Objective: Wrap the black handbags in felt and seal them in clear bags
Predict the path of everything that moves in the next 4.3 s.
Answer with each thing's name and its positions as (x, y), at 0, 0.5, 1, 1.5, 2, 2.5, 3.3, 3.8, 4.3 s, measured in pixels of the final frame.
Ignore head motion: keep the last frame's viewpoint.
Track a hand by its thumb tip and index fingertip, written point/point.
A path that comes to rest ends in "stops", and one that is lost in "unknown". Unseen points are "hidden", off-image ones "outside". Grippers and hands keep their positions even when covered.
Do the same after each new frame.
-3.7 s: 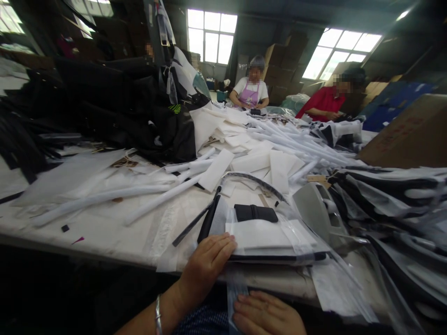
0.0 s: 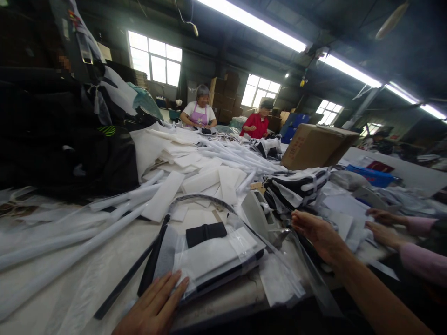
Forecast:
black handbag wrapped in white felt: (206, 253) (206, 252) (204, 256) (188, 255) (198, 262) (202, 260) (199, 251) (200, 254) (200, 255)
strip of clear tape: (286, 226) (285, 247) (284, 280) (180, 274) (185, 272) (184, 268) (182, 251) (178, 255) (175, 262)
right hand: (293, 215)/(291, 216) (286, 243)/(286, 245) (287, 270)/(276, 271) (187, 292)/(191, 284) (187, 276)/(187, 274) (185, 274)/(184, 264) (179, 236)/(188, 226) (180, 259)/(175, 236) (174, 252)/(170, 217)

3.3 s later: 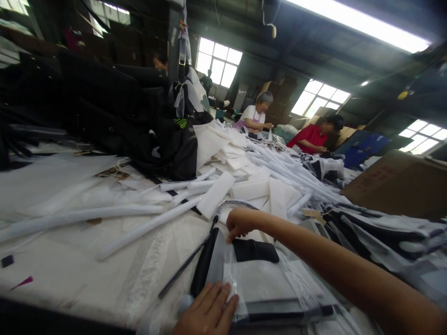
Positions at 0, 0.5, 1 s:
strip of clear tape: (230, 261) (226, 264) (230, 274)
right hand: (228, 243)/(236, 235) (230, 271)/(222, 240) (230, 263)/(224, 221)

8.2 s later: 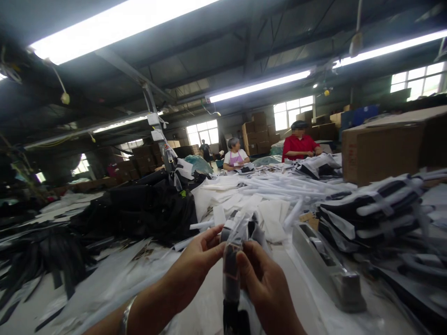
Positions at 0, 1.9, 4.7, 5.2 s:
black handbag wrapped in white felt: (241, 279) (224, 253) (197, 268) (199, 247)
left hand: (234, 241)/(235, 225) (208, 220)/(215, 227) (192, 223)/(204, 229) (196, 231)/(208, 232)

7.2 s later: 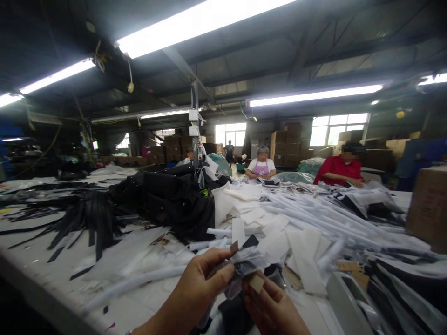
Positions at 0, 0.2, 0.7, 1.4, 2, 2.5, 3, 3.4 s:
black handbag wrapped in white felt: (237, 305) (240, 311) (242, 324) (250, 320) (245, 332) (248, 331) outside outside
left hand: (237, 264)/(241, 253) (239, 270)/(247, 256) (245, 277)/(253, 260) (246, 284)/(250, 259) (239, 277)/(244, 263) (241, 281)/(248, 263) (239, 273)/(244, 268) (237, 293)/(247, 271)
right hand: (252, 283)/(247, 271) (251, 273)/(245, 277) (247, 267)/(240, 274) (251, 265)/(243, 270) (251, 275)/(239, 275) (249, 270)/(244, 283) (246, 273)/(245, 291) (246, 277)/(241, 281)

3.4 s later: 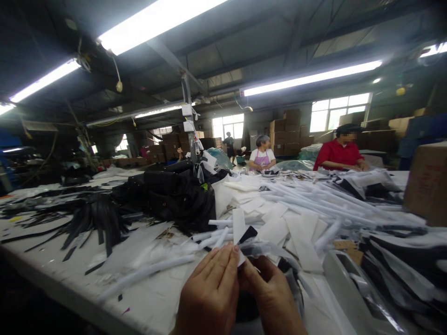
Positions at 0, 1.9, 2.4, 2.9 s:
strip of clear tape: hidden (408, 327) outside (280, 291)
left hand: (231, 272)/(240, 252) (236, 246)/(237, 243) (243, 250)/(240, 246) (244, 260)/(245, 255)
right hand: (239, 258)/(237, 262) (406, 316)/(402, 318) outside (276, 286)/(275, 296)

